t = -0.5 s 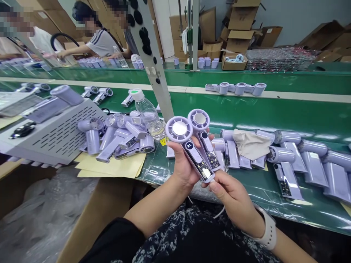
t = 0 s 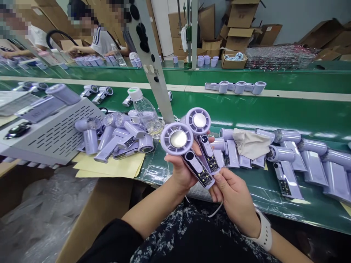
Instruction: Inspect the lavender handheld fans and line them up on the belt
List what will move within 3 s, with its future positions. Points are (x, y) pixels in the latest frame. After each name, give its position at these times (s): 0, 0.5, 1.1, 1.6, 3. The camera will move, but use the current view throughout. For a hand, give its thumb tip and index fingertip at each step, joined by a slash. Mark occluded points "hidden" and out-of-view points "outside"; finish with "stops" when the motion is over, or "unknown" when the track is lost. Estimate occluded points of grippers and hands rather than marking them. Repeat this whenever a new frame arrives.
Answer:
lavender handheld fan: (185, 152) (199, 150) (213, 148) (212, 152) (230, 163)
lavender handheld fan: (202, 135) (247, 147) (272, 154) (252, 160) (274, 170)
white charging cable: (215, 213) (215, 199) (215, 188) stops
right hand: (212, 169)/(214, 188) (227, 169)/(221, 146) (249, 165)/(240, 159) (241, 164)/(233, 164) (256, 159)/(242, 162)

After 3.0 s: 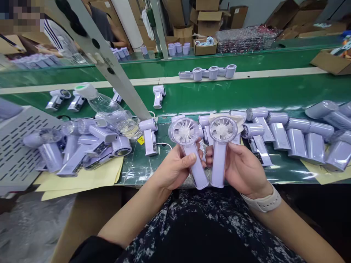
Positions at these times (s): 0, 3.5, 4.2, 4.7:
lavender handheld fan: (190, 148) (142, 206) (162, 178) (167, 178)
clear plastic bottle with white cap: (110, 113) (112, 95) (247, 188) (231, 179)
left hand: (198, 154)/(201, 144) (140, 217)/(148, 215) (165, 177)/(172, 180) (166, 180)/(172, 178)
right hand: (225, 139)/(213, 146) (106, 119)/(126, 86) (240, 150)/(222, 159) (234, 141)/(222, 151)

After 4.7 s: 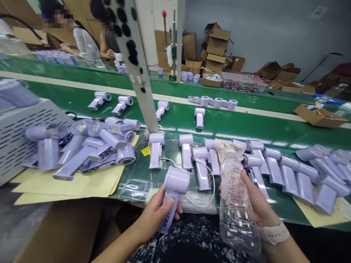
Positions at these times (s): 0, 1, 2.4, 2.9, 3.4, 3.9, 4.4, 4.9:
lavender handheld fan: (173, 194) (166, 178) (198, 185) (200, 181) (197, 183) (190, 185) (164, 184) (195, 171)
clear plastic bottle with white cap: (237, 205) (133, 121) stops
white wiping cloth: (227, 149) (228, 151) (227, 179) (209, 176) (209, 173) (229, 160) (150, 148) (150, 148)
left hand: (174, 197)/(176, 196) (167, 174)/(173, 173) (213, 188)/(199, 176) (213, 198)/(199, 180) (212, 194)/(198, 177) (202, 184)/(191, 175) (162, 175)/(165, 174) (193, 166)/(190, 165)
right hand: (241, 168)/(228, 175) (240, 142)/(238, 146) (234, 167)/(233, 169) (210, 166)/(205, 163) (212, 161)/(201, 158) (226, 148)/(224, 143) (166, 144)/(168, 130) (206, 172)/(202, 165)

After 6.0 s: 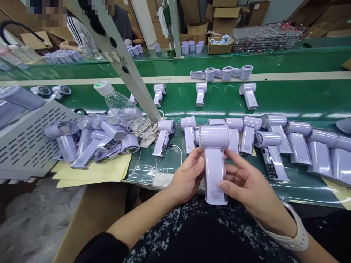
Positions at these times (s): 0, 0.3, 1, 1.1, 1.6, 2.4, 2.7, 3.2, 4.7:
lavender handheld fan: (214, 159) (205, 159) (129, 151) (119, 157) (133, 160) (155, 165) (125, 168) (116, 171) (88, 168)
white wiping cloth: (149, 135) (149, 135) (149, 135) (149, 135) (138, 163) (145, 194) (148, 147) hidden hidden
left hand: (211, 157)/(212, 154) (198, 155)/(202, 152) (121, 149)/(134, 148) (109, 154)/(123, 153) (121, 154)/(133, 157) (148, 160)/(153, 168) (108, 164)/(128, 166) (92, 167)/(118, 167) (54, 168)/(95, 165)
right hand: (216, 181)/(219, 144) (204, 179)/(210, 143) (176, 137)/(172, 137) (160, 137)/(159, 136) (133, 149)/(131, 155) (150, 169)/(150, 175) (146, 139)/(149, 143) (167, 157)/(167, 162) (146, 161)/(142, 146)

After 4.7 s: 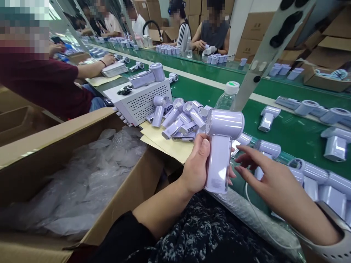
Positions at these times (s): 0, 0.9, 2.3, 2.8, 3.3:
lavender handheld fan: (221, 147) outside hidden hidden (220, 172)
left hand: (212, 136)/(214, 145) outside unknown
right hand: (238, 164)/(234, 147) outside outside outside unknown

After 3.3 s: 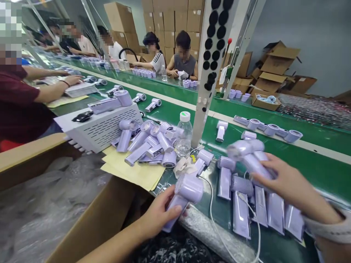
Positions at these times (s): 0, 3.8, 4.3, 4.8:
lavender handheld fan: (182, 199) hidden hidden (296, 249)
translucent plastic bag: hidden hidden (88, 169) (200, 196)

